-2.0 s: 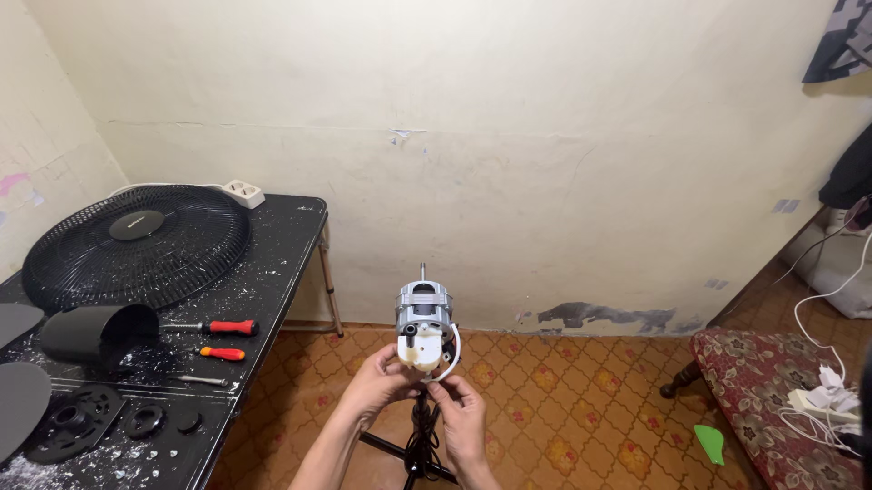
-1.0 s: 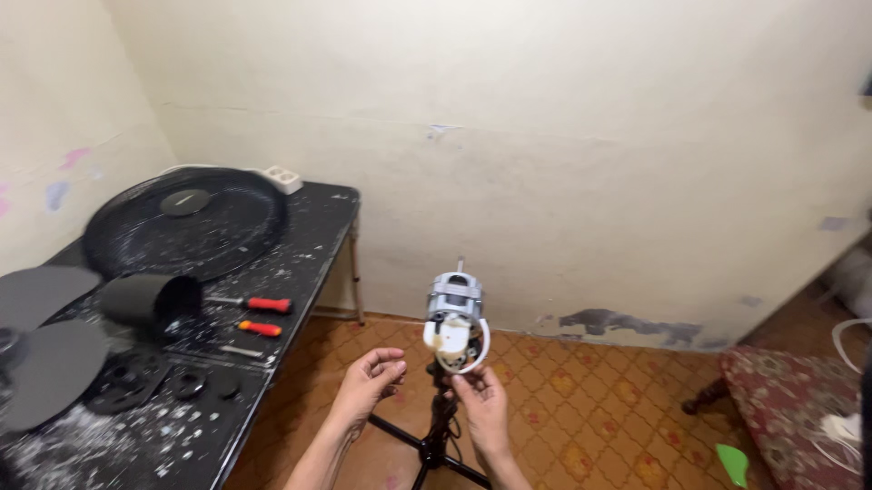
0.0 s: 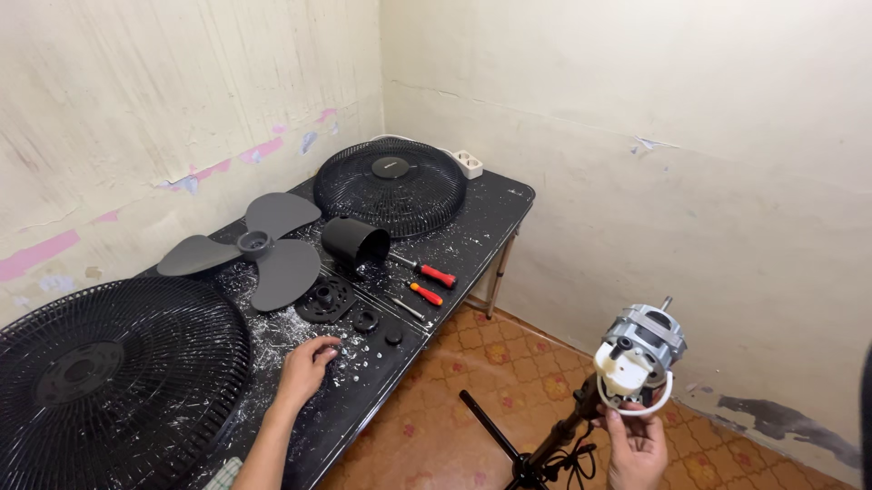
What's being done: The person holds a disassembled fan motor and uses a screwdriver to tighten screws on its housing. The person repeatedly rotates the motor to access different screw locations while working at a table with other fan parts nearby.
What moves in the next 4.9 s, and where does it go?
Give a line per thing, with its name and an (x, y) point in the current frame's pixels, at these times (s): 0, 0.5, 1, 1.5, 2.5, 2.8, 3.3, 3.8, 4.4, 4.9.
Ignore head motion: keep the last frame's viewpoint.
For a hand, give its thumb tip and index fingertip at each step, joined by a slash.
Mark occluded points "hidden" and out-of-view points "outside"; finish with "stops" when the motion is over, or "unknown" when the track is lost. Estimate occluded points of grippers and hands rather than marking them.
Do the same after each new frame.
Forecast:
fan motor on black stand: (638, 354) (639, 353) (625, 343) (625, 343) (619, 339) (620, 340) stops
small metal screw: (339, 343) (341, 341) (447, 336) (606, 433) hidden hidden hidden hidden hidden hidden
left hand: (334, 350)/(338, 340) (340, 342)/(340, 337) (438, 338)/(443, 337) (602, 429)/(598, 427) (589, 394)/(581, 375) (595, 391)/(591, 380) (586, 382)/(588, 376) (598, 384)/(604, 391) (599, 389)/(600, 383) (604, 406)/(606, 390)
right hand: (616, 413)/(625, 403) (615, 416)/(626, 407) (620, 426)/(639, 416) (609, 447)/(611, 429) (614, 402)/(603, 400) (616, 402)/(607, 396) (631, 420)/(619, 414) (609, 413)/(602, 413) (603, 410)/(596, 412) (625, 429)/(606, 408)

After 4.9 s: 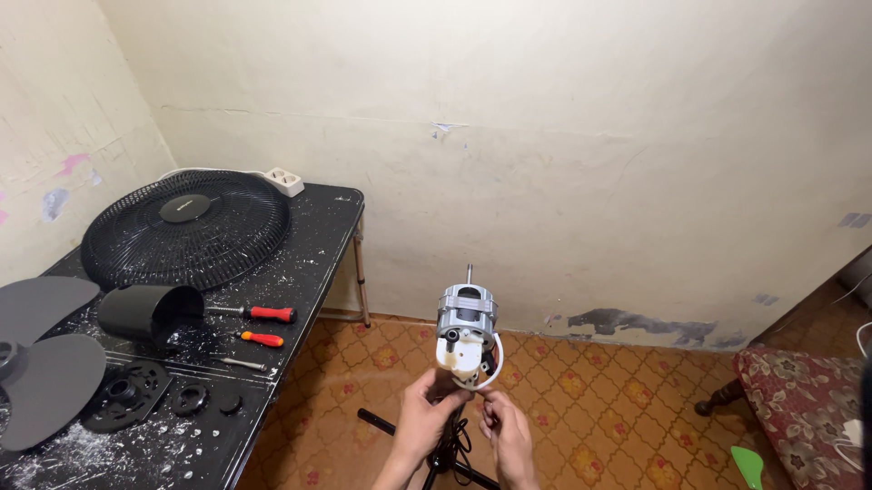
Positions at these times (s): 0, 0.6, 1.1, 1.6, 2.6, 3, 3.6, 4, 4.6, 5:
left hand: (467, 393)/(466, 376) (467, 390)/(471, 380) (470, 388)/(474, 377) (469, 389)/(470, 375) (474, 389)/(472, 376) (472, 384)/(470, 372) (470, 384)/(473, 371) (465, 385)/(465, 375) (467, 382)/(450, 377) (459, 375)/(464, 373)
right hand: (496, 401)/(476, 388) (490, 388)/(486, 380) (492, 379)/(486, 371) (493, 374)/(489, 380) (491, 380)/(483, 372) (489, 374)/(483, 373) (485, 376)/(484, 364) (486, 387)/(477, 370) (480, 383)/(473, 375) (478, 382)/(473, 375)

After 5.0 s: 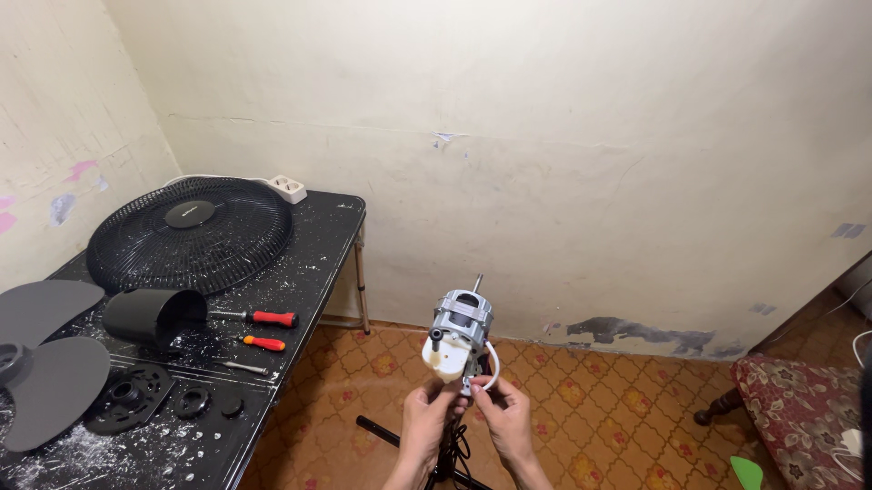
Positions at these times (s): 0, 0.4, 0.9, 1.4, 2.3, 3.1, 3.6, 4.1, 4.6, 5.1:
left hand: (457, 382)/(462, 381) (467, 400)/(462, 376) (463, 389)/(466, 383) (466, 393)/(465, 384) (468, 387)/(464, 382) (451, 394)/(430, 344) (449, 391)/(469, 365) (447, 383)/(475, 365) (472, 381)/(485, 356) (470, 375)/(486, 346)
right hand: (476, 389)/(471, 382) (477, 384)/(471, 375) (485, 380)/(474, 376) (491, 378)/(475, 383) (478, 381)/(473, 373) (474, 391)/(472, 372) (472, 389)/(465, 378) (475, 386)/(466, 381) (478, 383)/(469, 379) (484, 377)/(474, 368)

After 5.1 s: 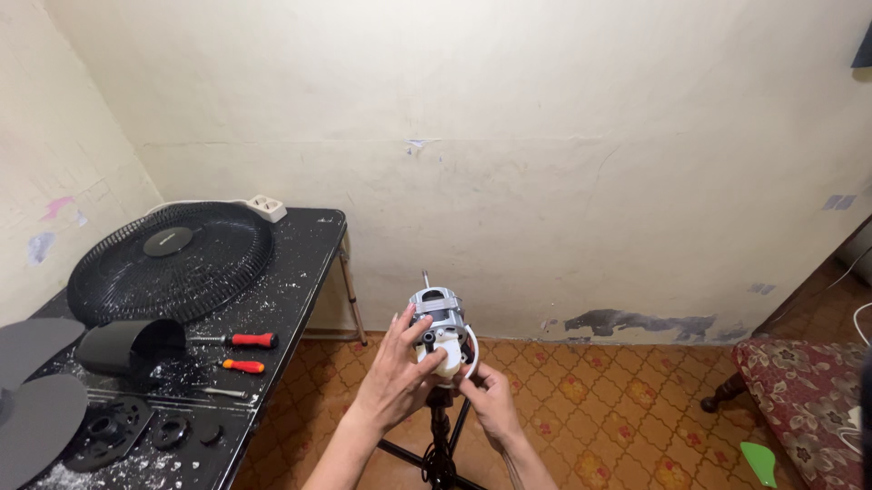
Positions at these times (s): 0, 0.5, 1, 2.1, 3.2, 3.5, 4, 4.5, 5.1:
fan motor on black stand: (439, 329) (445, 326) (438, 325) (433, 322) (424, 321) (423, 326) (417, 316) (425, 301) (430, 282)
left hand: (440, 379)/(448, 348) (431, 369)/(465, 337) (425, 368)/(458, 336) (439, 371)/(448, 332) (422, 371)/(436, 333) (419, 375)/(431, 337) (418, 362)/(429, 325) (431, 342)/(439, 303) (443, 318)/(445, 283)
right hand: (459, 378)/(449, 370) (449, 376)/(442, 369) (449, 376)/(441, 368) (457, 363)/(449, 358) (439, 380)/(429, 359) (432, 377)/(421, 364) (438, 367)/(427, 367) (455, 345)/(444, 346) (464, 320)/(456, 315)

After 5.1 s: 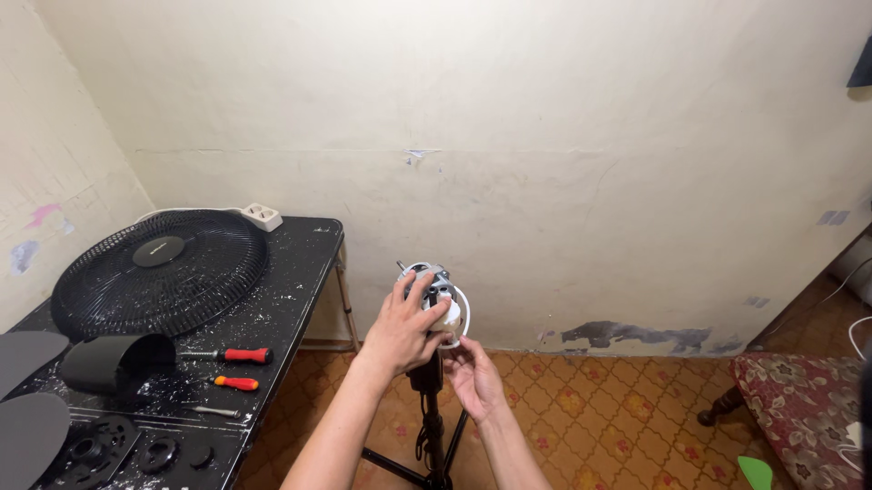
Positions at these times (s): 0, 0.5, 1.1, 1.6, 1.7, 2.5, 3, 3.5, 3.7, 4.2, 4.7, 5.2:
left hand: (445, 338)/(447, 301) (449, 329)/(446, 296) (446, 327)/(449, 296) (450, 329)/(449, 297) (450, 327)/(450, 295) (453, 326)/(453, 296) (454, 332)/(453, 298) (437, 334)/(455, 291) (454, 348)/(430, 337) (450, 346)/(451, 336) (456, 353)/(444, 332) (456, 356)/(444, 336)
right hand: (465, 339)/(456, 333) (463, 334)/(459, 337) (461, 338)/(454, 326) (458, 343)/(463, 334) (457, 343)/(460, 329) (459, 344)/(459, 335) (466, 341)/(457, 324) (463, 343)/(452, 337) (469, 341)/(461, 335) (471, 347)/(462, 340) (466, 362)/(467, 346) (467, 358)/(468, 347)

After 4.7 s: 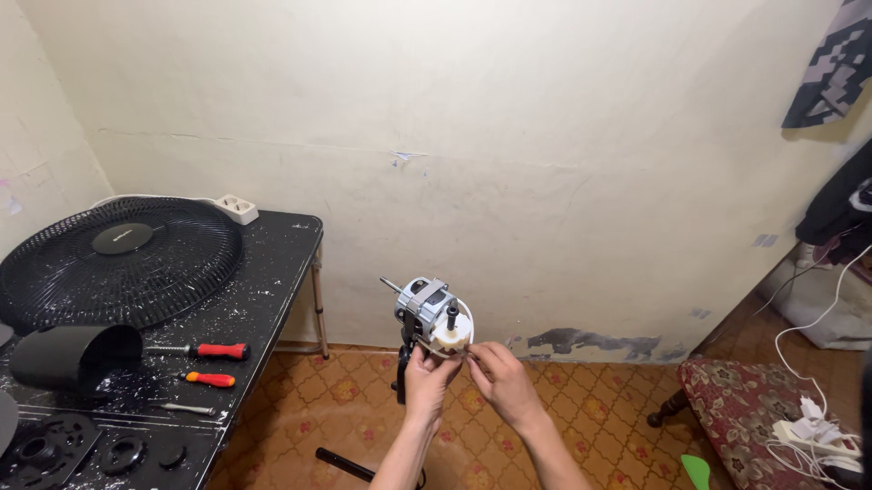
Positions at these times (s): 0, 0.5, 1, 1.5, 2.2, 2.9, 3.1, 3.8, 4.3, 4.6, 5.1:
left hand: (456, 355)/(443, 334) (455, 358)/(443, 338) (452, 355)/(440, 339) (449, 355)/(448, 342) (451, 356)/(444, 338) (438, 363)/(447, 358) (438, 361)/(448, 358) (454, 376)/(456, 363) stops
right hand: (469, 364)/(470, 347) (469, 359)/(470, 349) (466, 369)/(466, 354) (466, 360)/(471, 348) (464, 362)/(457, 358) (471, 361)/(459, 356) (470, 363)/(457, 352) (465, 373)/(460, 359) (458, 372)/(447, 360) (458, 374)/(453, 362) (461, 373)/(452, 348)

